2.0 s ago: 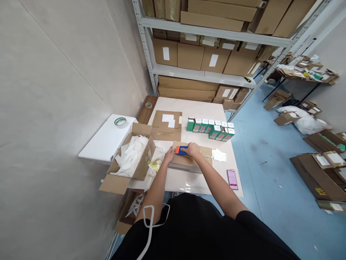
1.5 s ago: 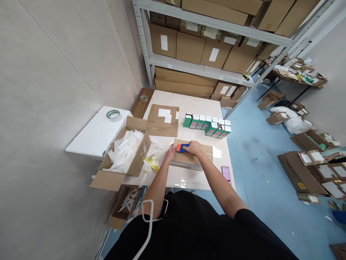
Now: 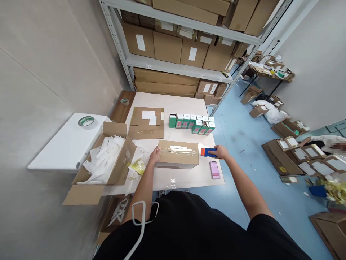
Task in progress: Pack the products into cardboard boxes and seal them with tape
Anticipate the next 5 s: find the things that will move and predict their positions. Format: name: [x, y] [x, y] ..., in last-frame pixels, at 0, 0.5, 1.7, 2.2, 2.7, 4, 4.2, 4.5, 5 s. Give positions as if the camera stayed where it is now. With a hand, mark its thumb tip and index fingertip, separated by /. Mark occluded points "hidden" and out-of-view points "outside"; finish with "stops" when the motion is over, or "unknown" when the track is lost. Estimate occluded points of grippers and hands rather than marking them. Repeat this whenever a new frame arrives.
orange and blue tape dispenser: [209, 152] [211, 156] [187, 148] [164, 143] [169, 148] [207, 147] [213, 148] [212, 149] [204, 151]
taped cardboard box: [178, 155] [182, 154] [170, 151] [162, 153] [175, 156] [179, 154] stops
left hand: [159, 148]/[160, 146] [163, 148]/[164, 146] [153, 144]/[149, 141] [153, 138]/[153, 135] [159, 145]/[160, 143] [162, 146]/[162, 143] stops
right hand: [207, 152]/[213, 153] [212, 155]/[218, 157] [187, 145]/[194, 150] [160, 140]/[169, 143] [165, 146]/[172, 142] [204, 146]/[211, 147] [211, 146]/[218, 148] [211, 148]/[217, 149] [205, 152]/[209, 152]

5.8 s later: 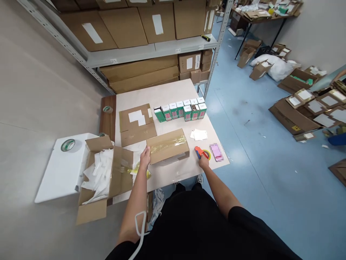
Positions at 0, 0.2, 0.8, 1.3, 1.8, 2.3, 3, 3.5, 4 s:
white shipping label: hidden hidden hidden hidden hidden [199, 133] [198, 133] [205, 131] [210, 127]
right hand: [200, 160]/[201, 155] [196, 145]/[196, 142] [180, 136]/[187, 130] [184, 146]/[189, 143] [190, 141]/[193, 135] [201, 135]/[205, 132] [205, 132]/[203, 133] [212, 131]/[215, 135] [220, 128]/[219, 131]

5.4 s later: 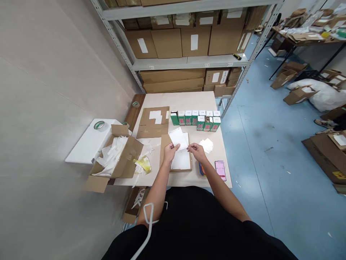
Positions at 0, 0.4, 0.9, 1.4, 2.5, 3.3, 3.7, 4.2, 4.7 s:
white shipping label: [178, 139] [181, 145] [183, 145] [164, 155] outside [113, 181] [164, 158] [172, 160] [173, 162]
left hand: [181, 144]/[179, 143] [184, 146]/[179, 140] [177, 147]/[181, 149] [159, 160]/[162, 162] outside [119, 194]/[118, 190] [156, 164]/[154, 164] [163, 166]/[161, 166] [163, 167]/[163, 163]
right hand: [188, 148]/[188, 148] [187, 146]/[188, 147] [184, 149]/[184, 150] [161, 161]/[165, 161] unknown

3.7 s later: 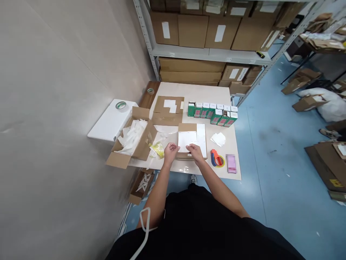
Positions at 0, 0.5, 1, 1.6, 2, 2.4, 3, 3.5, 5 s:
taped cardboard box: [192, 142] [192, 142] [192, 142] [192, 142] [182, 138] [176, 137] [159, 123] outside outside
white shipping label: [187, 142] [188, 147] [189, 149] [192, 148] [171, 146] hidden hidden hidden hidden
left hand: [179, 146]/[176, 146] [180, 151]/[178, 151] [179, 152]/[179, 149] [186, 150]/[183, 143] [181, 147]/[174, 141] [174, 150]/[167, 142] [163, 151]/[150, 140] outside outside
right hand: [185, 145]/[189, 149] [187, 151]/[190, 148] [184, 153]/[190, 151] [204, 150]/[204, 149] [190, 148]/[188, 143] [185, 146]/[187, 140] [178, 140]/[179, 127] outside/[94, 231] outside

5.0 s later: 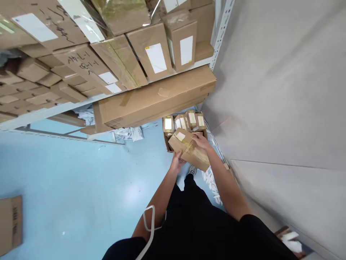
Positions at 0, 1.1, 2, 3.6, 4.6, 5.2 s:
taped cardboard box: [190, 149] [174, 140] [187, 176] hidden hidden hidden
left hand: [182, 150]/[179, 148] [164, 141]/[160, 139] [242, 188]/[244, 169] unknown
right hand: [191, 137]/[190, 135] [171, 143]/[169, 137] [244, 207]/[252, 199] outside outside outside

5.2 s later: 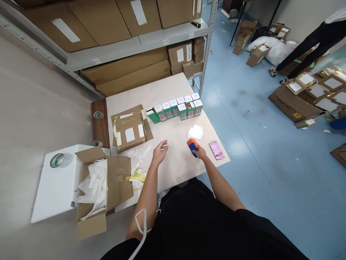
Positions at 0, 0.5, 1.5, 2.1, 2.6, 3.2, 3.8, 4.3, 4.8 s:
orange and blue tape dispenser: [193, 147] [172, 142] [143, 159] [113, 164] [77, 186] [55, 203] [48, 199] stops
left hand: [168, 145]/[167, 141] [166, 143]/[168, 137] [113, 158]/[120, 158] [71, 204]/[5, 216] outside outside [57, 187]/[51, 178] [147, 139]/[148, 130] [182, 115]/[179, 108]
right hand: [193, 151]/[195, 149] [174, 149]/[174, 143] [146, 165]/[148, 157] [113, 170]/[121, 163] [82, 195]/[84, 189] [58, 210]/[50, 206] [96, 167]/[87, 159] [171, 135]/[172, 124] [185, 120]/[185, 111]

